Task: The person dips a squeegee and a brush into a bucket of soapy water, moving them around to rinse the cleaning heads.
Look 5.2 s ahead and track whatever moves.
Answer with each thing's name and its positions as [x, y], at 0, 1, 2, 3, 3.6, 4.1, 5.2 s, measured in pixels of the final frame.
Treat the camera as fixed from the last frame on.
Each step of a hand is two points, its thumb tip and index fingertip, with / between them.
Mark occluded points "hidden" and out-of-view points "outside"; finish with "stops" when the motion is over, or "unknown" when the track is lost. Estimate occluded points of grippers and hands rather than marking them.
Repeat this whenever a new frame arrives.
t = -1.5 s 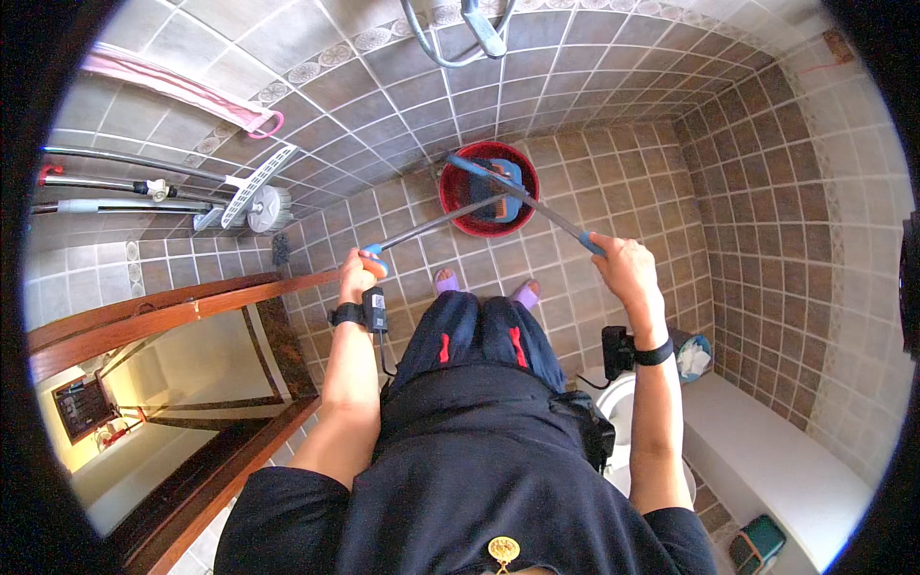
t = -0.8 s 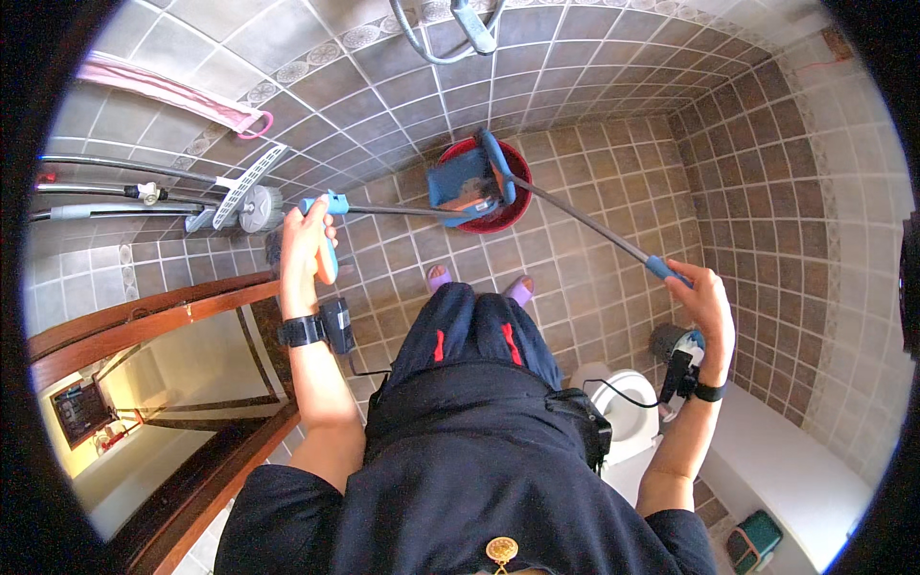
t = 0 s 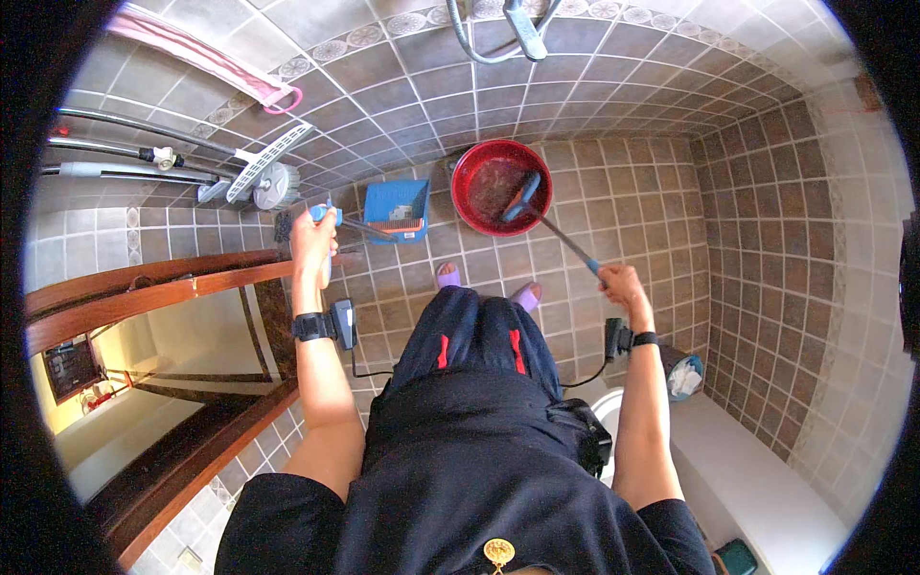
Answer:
blue long-handled dustpan: [395, 213] [431, 210] [425, 216] [430, 215] [426, 218] [428, 213] [427, 210]
blue broom with metal handle: [535, 211] [523, 210] [521, 215] [515, 204] [521, 213] stops
left hand: [334, 210]/[334, 216] [387, 235]/[382, 232] [383, 241]/[380, 239] stops
right hand: [599, 270]/[599, 275] [564, 267]/[566, 265] [562, 289]/[560, 272] [538, 264]/[545, 254] [575, 272]/[570, 281] [532, 269]/[536, 274] [539, 271]/[542, 268]

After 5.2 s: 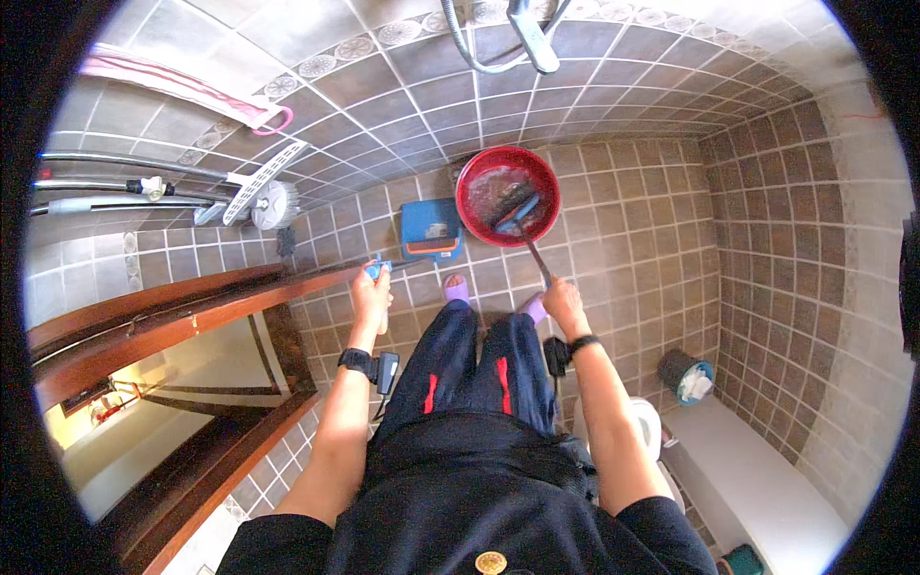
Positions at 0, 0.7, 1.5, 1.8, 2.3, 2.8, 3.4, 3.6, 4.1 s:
right hand: [548, 288]/[551, 285] [598, 315]/[589, 323] [570, 290]/[571, 290] [553, 284]/[557, 288] [597, 298]/[591, 302] [554, 298]/[556, 289] [547, 285]/[550, 277] [564, 292]/[566, 280] [557, 296]/[561, 288]

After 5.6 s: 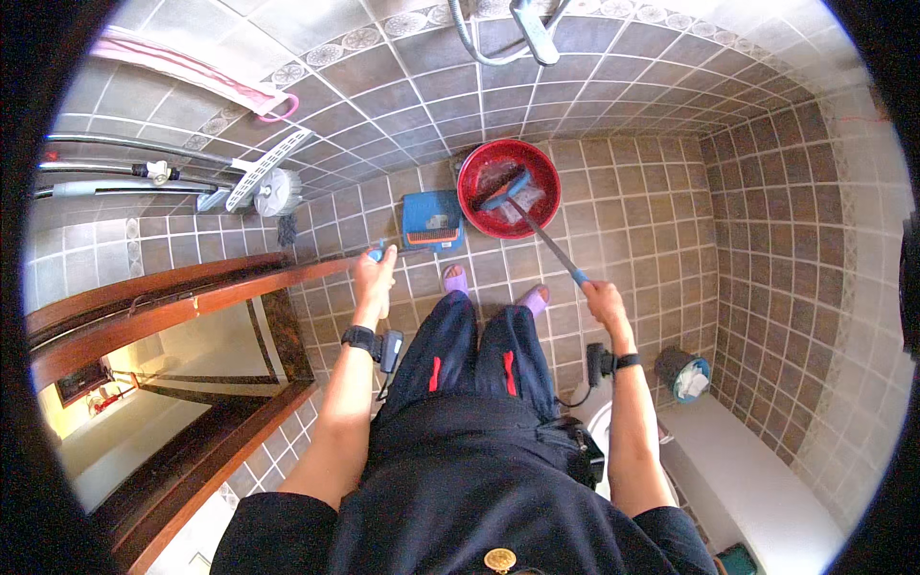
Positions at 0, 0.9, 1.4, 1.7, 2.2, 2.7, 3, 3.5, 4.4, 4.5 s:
blue long-handled dustpan: [431, 223] [480, 200] [505, 199] [506, 199] [506, 200] [514, 201] [524, 204] [510, 218] [490, 219] [490, 220]
blue broom with metal handle: [522, 211] [550, 220] [564, 220] [548, 202] [546, 206] [560, 210] [549, 203] [551, 214] [538, 213] [537, 213]
left hand: [392, 250]/[391, 256] [373, 279]/[362, 263] [463, 231]/[454, 217] [481, 242]/[471, 228] [480, 248]/[473, 233] [487, 249]/[477, 233] [501, 244]/[490, 230] [484, 228]/[469, 218] [455, 224]/[443, 213] [456, 225]/[445, 214]
right hand: [584, 282]/[586, 290] [622, 300]/[620, 304] [623, 307]/[627, 300] [559, 257]/[559, 261] [557, 274]/[561, 268] [585, 277]/[591, 264] [555, 279]/[564, 258] [577, 292]/[581, 275] [594, 296]/[586, 292] [594, 297]/[585, 292]

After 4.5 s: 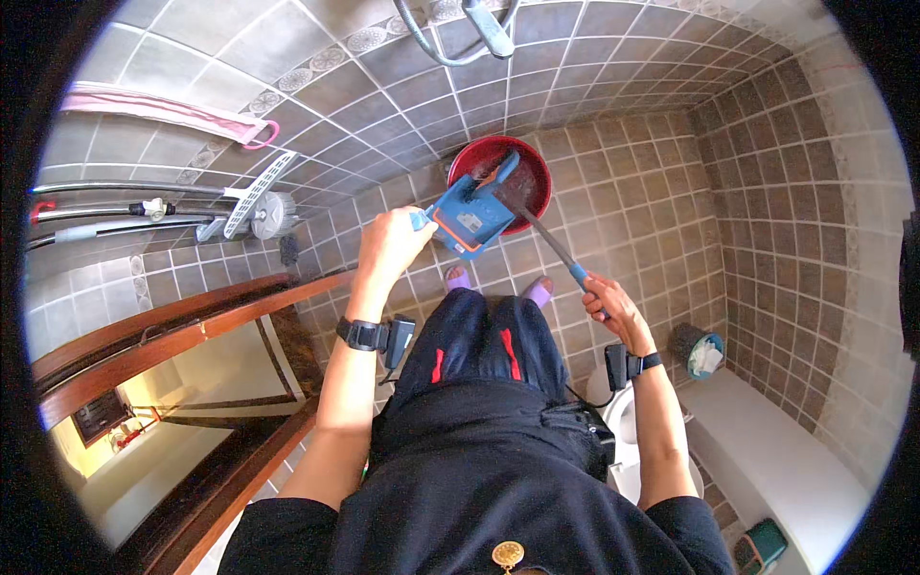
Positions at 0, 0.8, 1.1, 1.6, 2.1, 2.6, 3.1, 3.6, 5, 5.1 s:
blue long-handled dustpan: [469, 217] [475, 214] [479, 216] [475, 214] [464, 217] [469, 217] [461, 217] [463, 211] [516, 168] [544, 162]
blue broom with metal handle: [519, 204] [520, 197] [515, 201] [515, 201] [520, 191] [511, 203] [506, 208] [494, 217] [579, 239] [583, 246]
left hand: [435, 226]/[424, 218] [462, 236]/[454, 225] [457, 234]/[449, 222] [462, 238]/[453, 227] [444, 245]/[435, 231] [446, 238]/[435, 227] [402, 243]/[391, 231] [387, 239]/[374, 238] [247, 309]/[266, 308] [244, 310]/[264, 308]
right hand: [587, 280]/[579, 276] [586, 278]/[579, 267] [557, 258]/[556, 262] [558, 256]/[556, 259] [576, 244]/[579, 253] [565, 259]/[559, 255] [606, 294]/[604, 277] [580, 302]/[579, 283] [623, 310]/[626, 292] [622, 314]/[626, 296]

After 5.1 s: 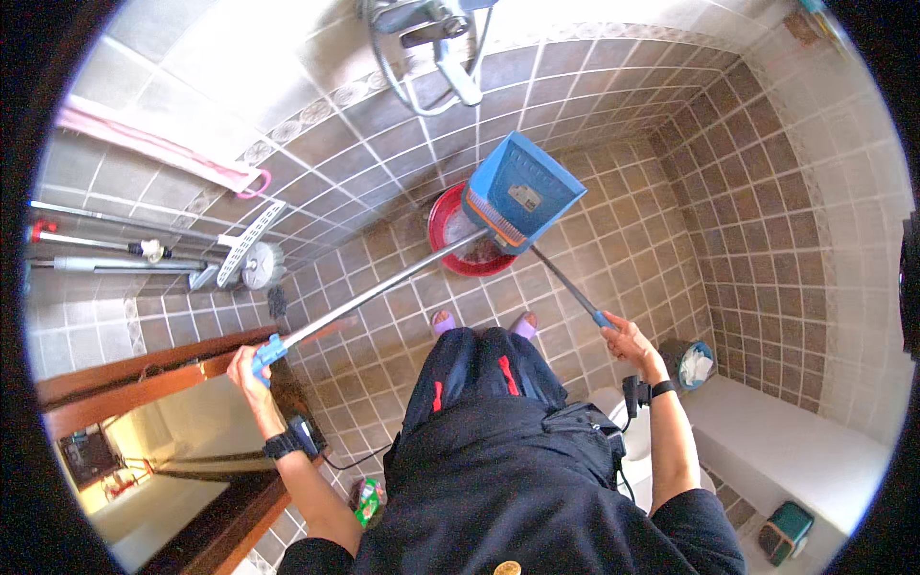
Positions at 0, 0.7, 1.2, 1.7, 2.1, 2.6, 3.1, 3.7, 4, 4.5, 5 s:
blue long-handled dustpan: [513, 198] [524, 199] [455, 241] [440, 261] [447, 262] [445, 264] [445, 268] [443, 273] [447, 263] stops
blue broom with metal handle: [558, 273] [552, 279] [518, 252] [502, 247] [506, 255] [499, 251] [497, 249] [494, 242] [504, 242] [492, 253] [481, 243]
left hand: [243, 351]/[262, 350] [240, 340]/[256, 348] [311, 291]/[308, 296] [368, 263]/[354, 276] [364, 273]/[352, 282] [357, 287]/[347, 296] [358, 292]/[347, 301] [374, 267]/[363, 281] [382, 256]/[372, 268] [381, 261]/[374, 271] [376, 266]/[371, 274]
right hand: [602, 331]/[604, 315] [596, 340]/[597, 322] [588, 334]/[589, 313] [536, 295]/[535, 292] [559, 303]/[555, 304] [560, 302]/[558, 299] [565, 301]/[560, 303] [569, 289]/[568, 285] [598, 320]/[597, 308] [571, 308]/[568, 301] [555, 295]/[549, 287]

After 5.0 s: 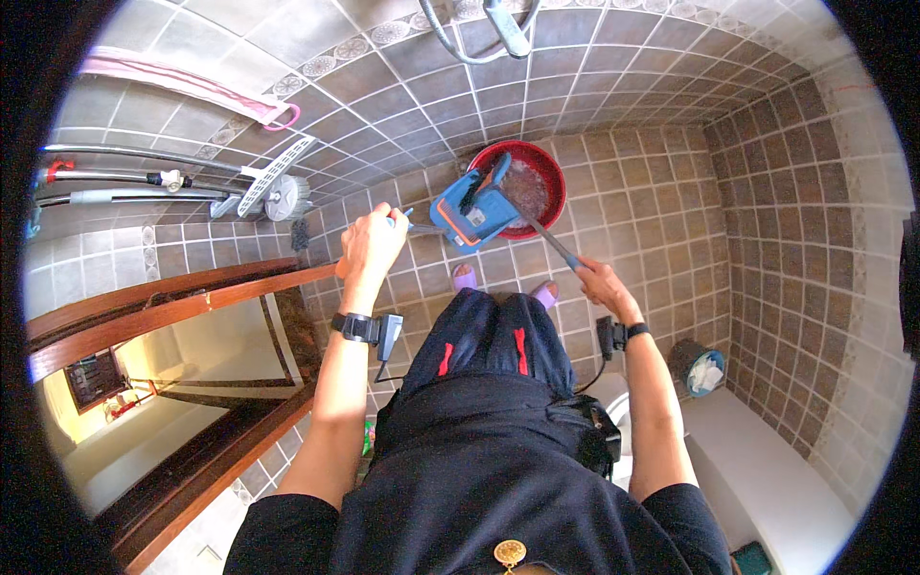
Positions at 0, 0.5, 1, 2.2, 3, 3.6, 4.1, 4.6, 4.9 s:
blue long-handled dustpan: [469, 214] [462, 214] [462, 214] [471, 212] [418, 235] [402, 200] [417, 195] [425, 212] [410, 215]
blue broom with metal handle: [513, 203] [510, 210] [522, 214] [523, 195] [541, 206] [502, 201] [512, 207] [518, 207] [520, 204]
left hand: [397, 212]/[391, 219] [402, 208]/[395, 216] [401, 210]/[393, 218] [394, 210]/[388, 217] [308, 237]/[305, 250] [299, 210]/[298, 221] [314, 202]/[310, 211] [301, 222]/[297, 234] [287, 214]/[283, 222]
right hand: [580, 271]/[577, 261] [578, 282]/[576, 271] [609, 286]/[605, 280] [594, 274]/[596, 265] [592, 280]/[594, 263] [547, 267]/[549, 256] [548, 269]/[549, 259] [544, 259]/[547, 251] [557, 270]/[558, 266]

